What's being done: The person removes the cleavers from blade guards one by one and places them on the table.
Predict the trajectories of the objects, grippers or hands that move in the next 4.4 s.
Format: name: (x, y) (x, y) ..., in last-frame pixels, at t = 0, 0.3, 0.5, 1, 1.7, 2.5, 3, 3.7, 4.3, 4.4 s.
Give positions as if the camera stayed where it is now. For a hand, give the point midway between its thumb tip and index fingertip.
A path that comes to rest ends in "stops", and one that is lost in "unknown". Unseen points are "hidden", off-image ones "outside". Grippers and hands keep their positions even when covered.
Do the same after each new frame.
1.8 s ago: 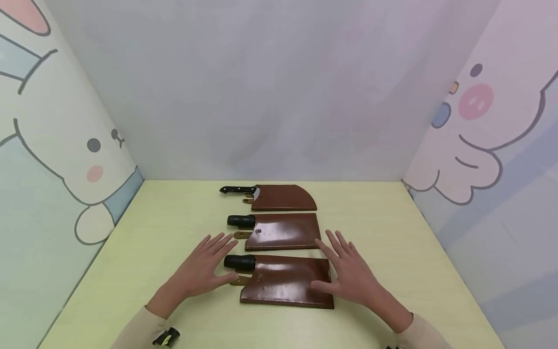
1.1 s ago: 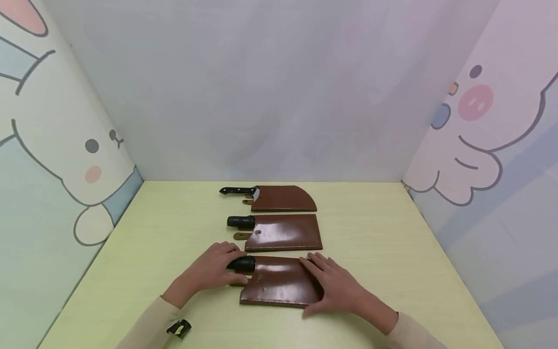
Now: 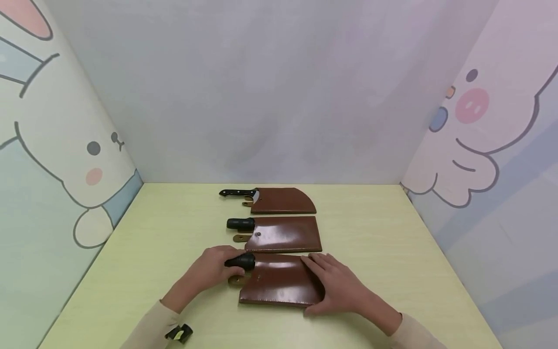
black-bladed cleaver: (245, 262) (244, 257) (244, 257) (248, 259) (246, 264) (242, 266) (237, 265) (231, 269) (223, 279) (222, 282)
large brown leather blade guard: (287, 281) (287, 276) (287, 276) (291, 274) (300, 272) (311, 271) (318, 270) (329, 274) (336, 281) (336, 282)
left hand: (245, 266) (242, 262) (239, 261) (232, 261) (221, 259) (209, 257) (202, 257) (193, 262) (185, 273) (184, 275)
right hand: (304, 287) (307, 283) (307, 282) (311, 281) (319, 279) (329, 278) (336, 277) (348, 281) (355, 286) (355, 288)

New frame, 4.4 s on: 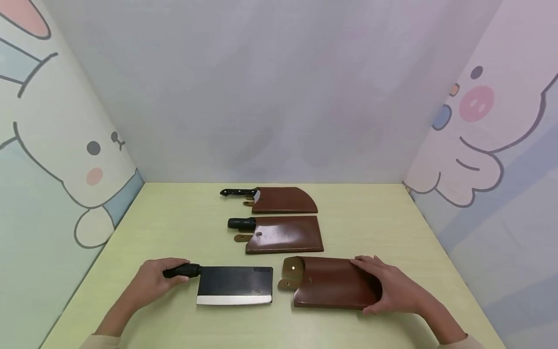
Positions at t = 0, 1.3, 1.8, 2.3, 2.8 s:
left hand: (185, 275) (186, 283) (197, 256) (224, 229) (240, 223)
right hand: (357, 288) (357, 293) (349, 270) (329, 250) (310, 238)

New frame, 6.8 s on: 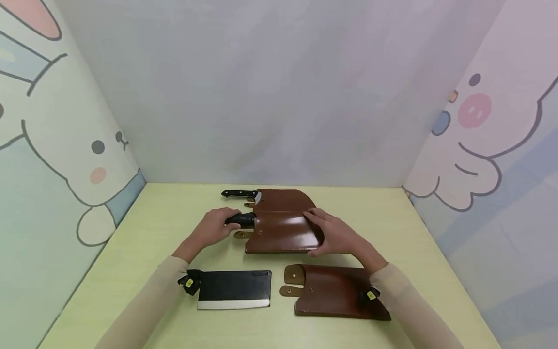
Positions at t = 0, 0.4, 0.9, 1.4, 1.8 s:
black-bladed cleaver: (245, 220) (247, 222) (252, 227) stops
rectangular brown leather blade guard: (286, 233) (290, 233) (293, 235) (298, 236) (299, 235)
left hand: (240, 226) (238, 225) (234, 225) (230, 224) (227, 223)
right hand: (307, 237) (309, 237) (313, 238) (318, 238) (319, 238)

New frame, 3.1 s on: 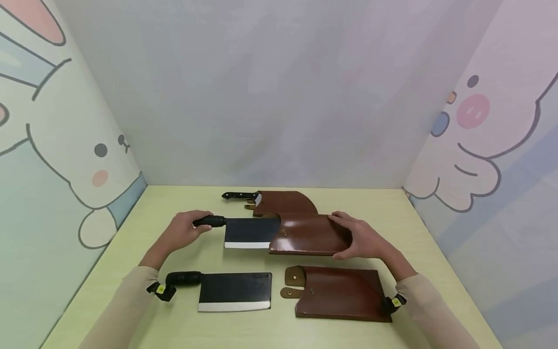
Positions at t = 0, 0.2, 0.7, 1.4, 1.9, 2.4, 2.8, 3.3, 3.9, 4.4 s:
black-bladed cleaver: (242, 231) (240, 231) (235, 230) (229, 241) stops
rectangular brown leather blade guard: (310, 235) (312, 235) (320, 236) (329, 241) stops
left hand: (209, 223) (207, 223) (196, 225) (192, 233) (192, 235) (194, 236) (197, 225) (214, 199) (227, 194) (234, 196)
right hand: (332, 239) (334, 239) (343, 240) (350, 245) (351, 246) (350, 248) (349, 242) (331, 215) (310, 206) (304, 209)

